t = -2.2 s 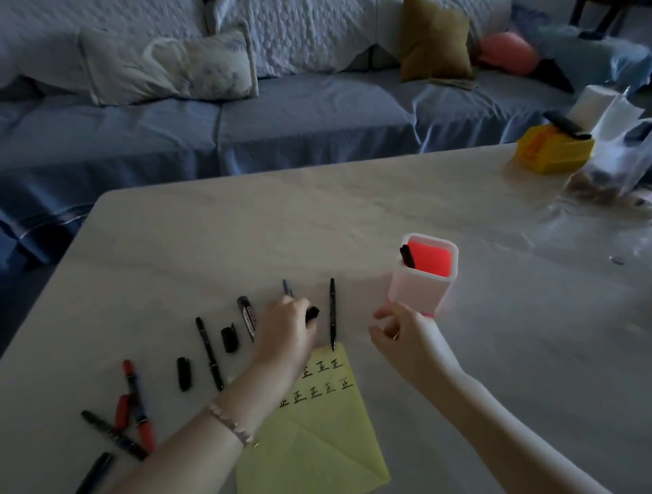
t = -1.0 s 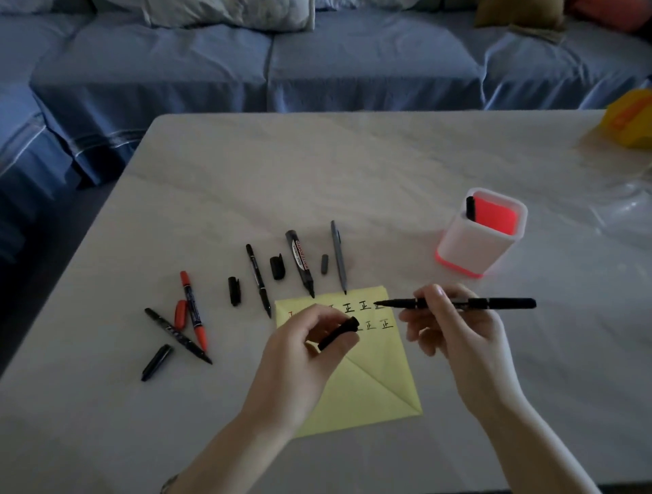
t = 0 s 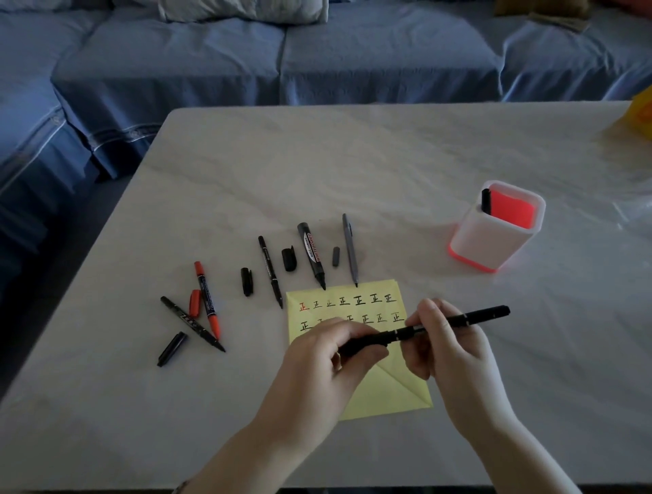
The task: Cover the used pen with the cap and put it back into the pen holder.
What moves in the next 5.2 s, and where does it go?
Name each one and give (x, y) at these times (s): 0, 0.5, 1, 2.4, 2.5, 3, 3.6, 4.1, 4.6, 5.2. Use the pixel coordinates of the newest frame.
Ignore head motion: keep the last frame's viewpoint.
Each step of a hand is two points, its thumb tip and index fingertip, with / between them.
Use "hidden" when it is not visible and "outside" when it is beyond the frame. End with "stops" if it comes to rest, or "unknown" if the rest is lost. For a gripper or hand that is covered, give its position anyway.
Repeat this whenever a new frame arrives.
slim black marker: (439, 324) (442, 332) (433, 332) (521, 219) stops
slim black marker cap: (363, 343) (371, 355) (379, 347) hidden hidden hidden hidden hidden hidden hidden
gray pen: (350, 250) (350, 250) (350, 250) (350, 250) (350, 250) (348, 245) (446, 309) (452, 321) (437, 330) (426, 326)
small gray pen cap: (335, 257) (335, 257) (335, 257) (332, 252) (317, 264) (286, 303) (338, 323) (347, 332) (353, 346) (363, 346)
left hand: (391, 347)/(398, 342) (399, 349)/(394, 360) (392, 337)/(396, 363) (334, 252)/(333, 249) (321, 270)/(324, 268) (301, 308)/(295, 307) (355, 333)/(355, 323) (364, 341)/(369, 330) (383, 353)/(384, 336) (379, 345)/(382, 350)
right hand: (420, 299)/(417, 334) (418, 312)/(414, 352) (404, 314)/(422, 346) (464, 232)/(471, 218) (387, 254)/(391, 258) (347, 250)/(353, 266) (419, 310)/(403, 307) (436, 325)/(408, 323) (414, 341)/(395, 341) (386, 323)/(379, 342)

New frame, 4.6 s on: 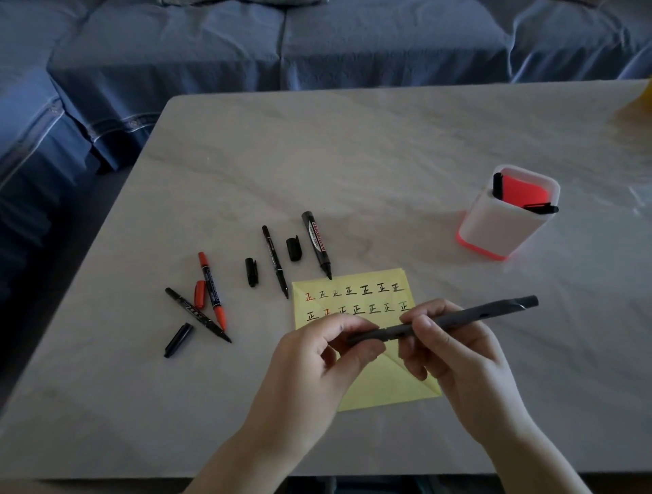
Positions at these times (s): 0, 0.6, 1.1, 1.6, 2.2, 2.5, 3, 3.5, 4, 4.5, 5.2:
gray pen: (452, 320) (436, 315) (633, 165) (549, 189) (547, 206) stops
small gray pen cap: (364, 337) (373, 336) (568, 193) hidden hidden hidden hidden hidden hidden hidden hidden
thick marker with silver label: (317, 244) (317, 244) (317, 244) (317, 244) (314, 236) (343, 227) (439, 274) (413, 319) (405, 365) (400, 355) (578, 162)
wide black marker cap: (293, 247) (293, 247) (299, 244) (304, 241) (255, 286) (269, 292) (343, 315) (341, 334) (333, 372) (333, 348) outside
left hand: (394, 344)/(395, 326) (388, 335)/(391, 340) (307, 238)/(298, 231) (307, 247)/(307, 241) (275, 283)/(271, 264) (290, 293)/(279, 279) (365, 323)/(363, 308) (369, 340)/(369, 323) (365, 375)/(361, 382) (365, 351)/(349, 368) (411, 245)/(412, 226)
right hand: (428, 331)/(406, 331) (395, 312)/(388, 332) (580, 173)/(575, 175) (538, 196)/(537, 177) (314, 242)/(324, 241) (332, 233)/(336, 234) (440, 283)/(434, 272) (415, 306)/(424, 300) (383, 384)/(383, 360) (417, 389)/(382, 359) (574, 157)/(644, 100)

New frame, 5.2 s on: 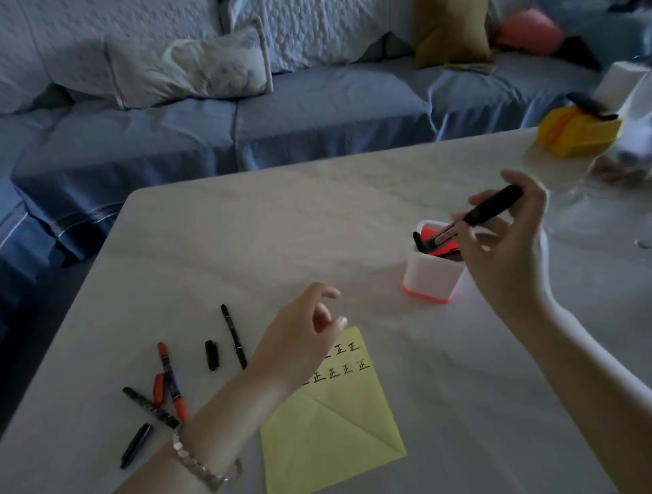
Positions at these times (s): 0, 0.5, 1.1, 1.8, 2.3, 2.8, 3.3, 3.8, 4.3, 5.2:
thick marker with silver label: (458, 226) (433, 246) (438, 251) stops
wide black marker cap: (499, 202) (473, 225) (450, 245) stops
slim black marker: (234, 337) (234, 337) (233, 338) (295, 319) (323, 341) (311, 374) (316, 408) (312, 416) (336, 388) (453, 239)
slim black marker cap: (212, 354) (212, 354) (212, 354) (238, 364) (269, 385) (276, 400) (266, 415) (261, 421) (305, 389) hidden
left hand: (345, 311)/(344, 294) (269, 352)/(274, 349) (190, 380)/(192, 374) (240, 367)/(232, 369) (276, 390)/(273, 384) (288, 401)/(286, 397) (287, 411)/(290, 422) (281, 425)/(282, 418) (329, 377)/(322, 390) (274, 362)/(279, 370)
right hand: (459, 220)/(491, 175) (423, 240)/(420, 230) (236, 334)/(241, 323) (293, 321)/(286, 322) (323, 340)/(326, 330) (328, 357)/(345, 325) (315, 411)/(319, 418) (313, 407)/(317, 431) (322, 396)/(311, 384) (452, 233)/(449, 206)

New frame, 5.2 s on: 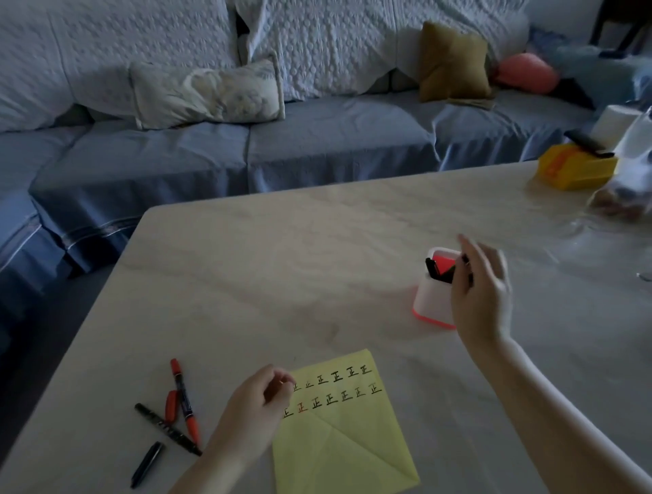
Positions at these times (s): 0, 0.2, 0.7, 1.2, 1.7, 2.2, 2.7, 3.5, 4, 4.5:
red marker with black barrel: (184, 400) (184, 400) (184, 400) (210, 371) (284, 337) (346, 363) (347, 373) (335, 430) (339, 438) (402, 360)
red marker cap: (171, 406) (171, 406) (153, 403) (133, 400) (209, 400) (277, 408) (279, 416) (281, 437) (280, 445) (367, 349)
left hand: (289, 383)/(295, 391) (274, 380)/(276, 390) (168, 384)/(165, 388) (148, 397)/(145, 391) (229, 391)/(227, 393) (294, 404)/(294, 396) (306, 412)/(305, 403) (307, 444)/(301, 438) (307, 441)/(292, 456) (351, 379)/(342, 360)
right hand: (464, 261)/(462, 235) (444, 275)/(440, 262) (299, 382)/(288, 376) (206, 379)/(218, 365) (281, 338)/(274, 337) (345, 364)/(348, 348) (342, 382)/(378, 319) (328, 435)/(323, 432) (329, 442)/(324, 448) (386, 356)/(374, 350)

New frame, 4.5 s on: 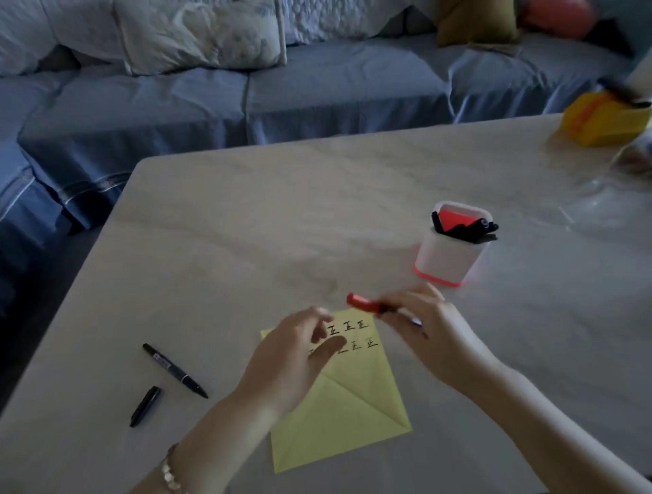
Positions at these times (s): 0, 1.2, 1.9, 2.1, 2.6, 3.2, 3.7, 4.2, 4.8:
red marker with black barrel: (400, 314) (454, 226) (454, 226) (454, 226) (454, 226) (454, 226) (454, 226) (454, 226) hidden
slim black marker: (175, 371) (175, 371) (194, 344) (261, 302) (331, 311) (319, 342) (335, 338) (394, 267) (468, 216)
slim black marker cap: (145, 405) (145, 405) (161, 389) (202, 364) (255, 356) (272, 364) (292, 357) (407, 320) hidden
left hand: (346, 332)/(338, 313) (243, 354)/(228, 328) (167, 383)/(165, 386) (210, 361)/(209, 366) (266, 354)/(266, 357) (292, 358)/(292, 368) (305, 353)/(299, 349) (328, 337)/(331, 338) (325, 300)/(333, 305)
right hand: (383, 310)/(371, 304) (310, 335)/(300, 331) (196, 351)/(195, 345) (255, 311)/(258, 299) (327, 310)/(331, 303) (302, 356)/(309, 343) (303, 356)/(316, 343) (396, 280)/(383, 283) (470, 217)/(462, 216)

